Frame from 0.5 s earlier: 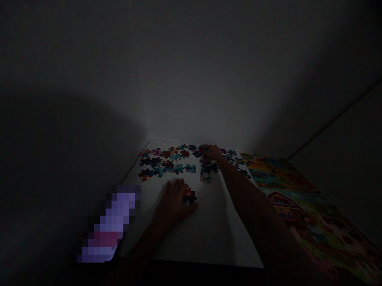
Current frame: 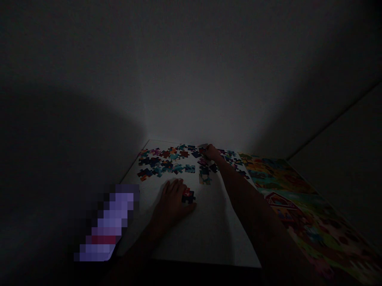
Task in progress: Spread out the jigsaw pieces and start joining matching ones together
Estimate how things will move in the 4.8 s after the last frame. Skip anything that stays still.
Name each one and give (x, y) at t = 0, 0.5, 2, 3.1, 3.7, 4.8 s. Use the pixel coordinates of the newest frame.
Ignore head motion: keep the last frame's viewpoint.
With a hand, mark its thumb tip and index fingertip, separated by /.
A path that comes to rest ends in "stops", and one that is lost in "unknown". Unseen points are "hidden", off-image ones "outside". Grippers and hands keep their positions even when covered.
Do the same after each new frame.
orange and navy jigsaw piece: (188, 195) (188, 195) (188, 195) (187, 197) (191, 204) (193, 211)
red and teal jigsaw piece: (203, 150) (204, 150) (195, 179) (202, 180) (220, 184) (219, 180)
left hand: (193, 204)/(186, 188) (192, 204)/(186, 190) (194, 202)/(185, 189) (185, 199)/(191, 190) (180, 206)/(194, 190) (180, 215)/(197, 197)

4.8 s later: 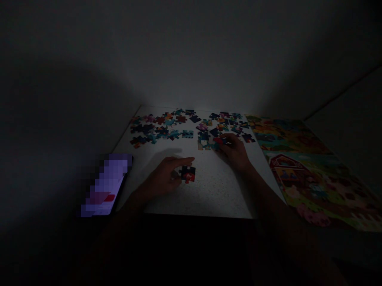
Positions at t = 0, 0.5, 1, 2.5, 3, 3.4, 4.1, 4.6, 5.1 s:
orange and navy jigsaw piece: (187, 174) (188, 173) (188, 173) (188, 181) (194, 180) (194, 179) (193, 174) (190, 170) (189, 168)
red and teal jigsaw piece: (218, 143) (217, 143) (217, 142) (219, 142) (218, 142) (217, 143) (217, 143) (220, 141) (218, 157)
left hand: (175, 178)/(193, 161) (176, 173)/(193, 162) (176, 174)/(193, 164) (191, 179)/(193, 167) (185, 172)/(193, 163) (186, 182)/(200, 169) (188, 177)/(196, 167) (184, 175)/(194, 163) (185, 173)/(192, 164)
right hand: (219, 145)/(219, 138) (218, 144)/(219, 138) (218, 144)/(219, 138) (219, 143)/(221, 139) (218, 143)/(220, 138) (217, 143)/(220, 139) (218, 143)/(223, 141) (221, 143)/(221, 139) (217, 157)/(218, 149)

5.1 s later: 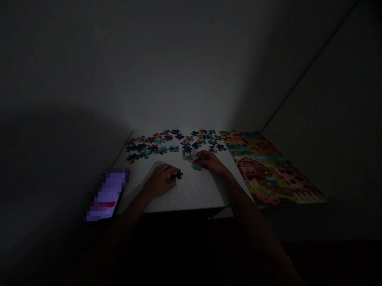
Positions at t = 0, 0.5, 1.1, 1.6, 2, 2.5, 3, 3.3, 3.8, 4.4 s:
red and teal jigsaw piece: (197, 163) (195, 173) (196, 176) (196, 176) (193, 182) (179, 184) (176, 185) stops
right hand: (196, 162)/(197, 157) (193, 174)/(192, 168) (194, 183)/(197, 170) (199, 182)/(198, 172) (195, 187)/(195, 177) (184, 189)/(181, 179) (180, 189)/(177, 183) (179, 190)/(176, 183) (178, 189)/(176, 180) (184, 184)/(181, 182)

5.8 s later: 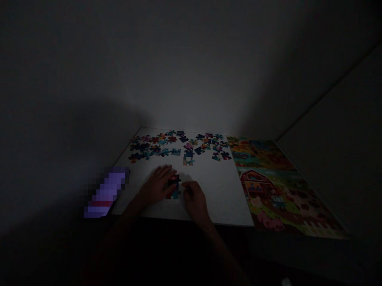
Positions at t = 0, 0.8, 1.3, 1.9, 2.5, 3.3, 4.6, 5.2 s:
dark purple jigsaw piece with a red patch: (226, 156) (226, 156) (226, 156) (226, 156) (225, 156) (222, 168) (192, 178) (193, 177)
left hand: (175, 184)/(176, 172) (173, 183)/(176, 173) (173, 183)/(176, 172) (171, 180)/(174, 172) (169, 178)/(172, 170) (164, 176)/(172, 170) (167, 184)/(174, 179) (170, 195)/(177, 188)
right hand: (186, 192)/(181, 186) (187, 189)/(185, 185) (188, 189)/(186, 184) (223, 162)/(223, 157) (225, 160)/(225, 156) (223, 172)/(223, 171) (196, 183)/(194, 178) (193, 184)/(194, 172)

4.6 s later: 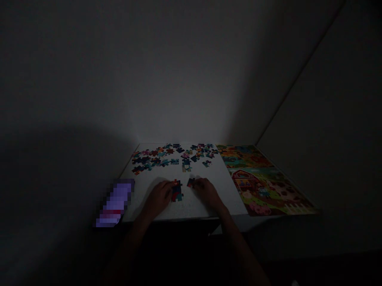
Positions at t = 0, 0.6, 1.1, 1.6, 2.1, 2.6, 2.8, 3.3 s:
dark purple jigsaw piece with a red patch: (192, 183) (192, 183) (189, 182) (170, 176) stops
left hand: (171, 190)/(177, 185) (175, 199)/(180, 192) (173, 197)/(178, 193) (169, 200)/(173, 196) (168, 199)/(173, 195) (168, 198)/(172, 194) (168, 197)/(172, 192) (166, 197)/(171, 185)
right hand: (196, 186)/(194, 182) (194, 188)/(193, 178) (190, 187)/(191, 178) (169, 176)/(171, 170) (169, 179)/(167, 174) stops

